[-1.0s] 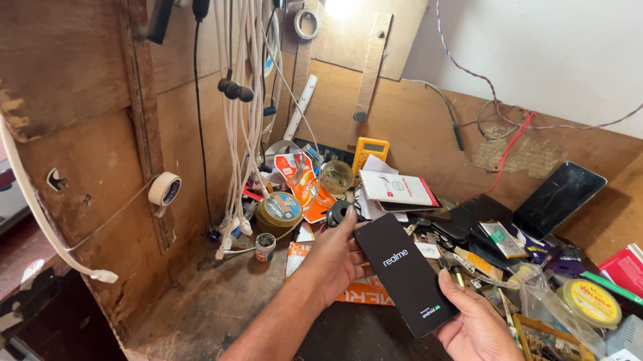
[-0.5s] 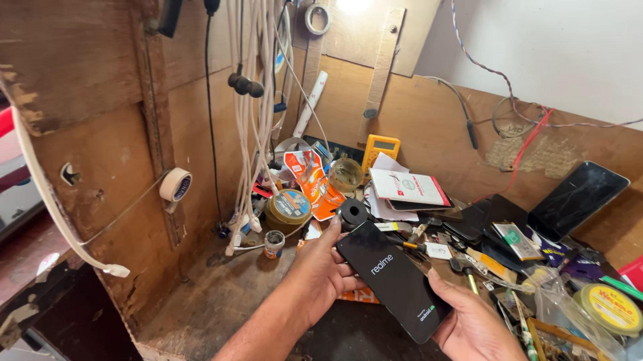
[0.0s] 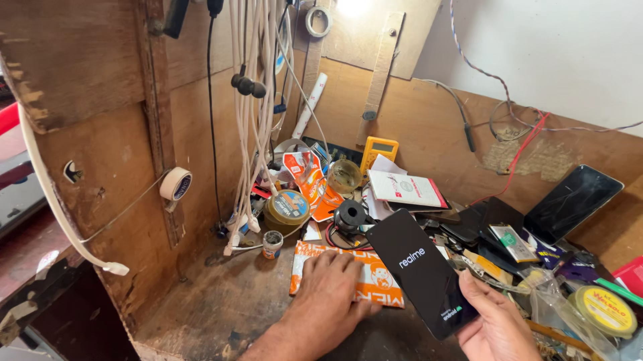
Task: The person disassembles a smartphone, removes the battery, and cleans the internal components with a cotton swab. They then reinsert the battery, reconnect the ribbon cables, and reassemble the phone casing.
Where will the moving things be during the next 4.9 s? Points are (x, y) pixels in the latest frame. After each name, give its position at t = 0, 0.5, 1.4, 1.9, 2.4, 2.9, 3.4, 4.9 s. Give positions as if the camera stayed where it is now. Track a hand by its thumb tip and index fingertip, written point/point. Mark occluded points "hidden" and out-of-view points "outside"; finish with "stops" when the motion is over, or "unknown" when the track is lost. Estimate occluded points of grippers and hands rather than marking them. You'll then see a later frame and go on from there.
black realme smartphone: (422, 275) (431, 287) (415, 275) (443, 293) (440, 295) (378, 301) (360, 306) (403, 278)
orange and white Mercury packet: (350, 275) (346, 273) (356, 302) (352, 303) (339, 231) (406, 182) (403, 176) (414, 193)
left hand: (372, 306)/(357, 270) (345, 310)/(348, 302) (338, 299)/(341, 267) (337, 328)/(359, 271) (349, 222)/(353, 195) (412, 159)/(412, 152) (417, 148)/(411, 132) (360, 280)/(348, 265)
right hand: (469, 274)/(452, 271) (478, 276)/(456, 275) (458, 266)/(447, 258) (487, 283)/(470, 281) (477, 283)/(468, 280) (421, 280)/(400, 282) (406, 282)/(382, 289) (443, 275)/(426, 272)

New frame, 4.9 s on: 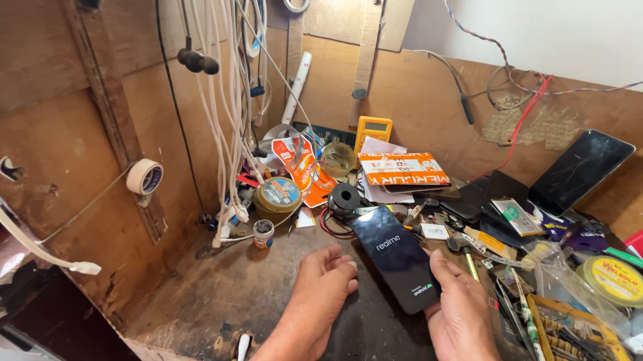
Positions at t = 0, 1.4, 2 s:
black realme smartphone: (397, 259) (374, 282) (375, 279)
left hand: (351, 264)/(340, 249) (354, 259)/(352, 270) (332, 237)/(348, 234)
right hand: (438, 254)/(421, 252) (398, 277)/(398, 290) (433, 281)/(421, 280)

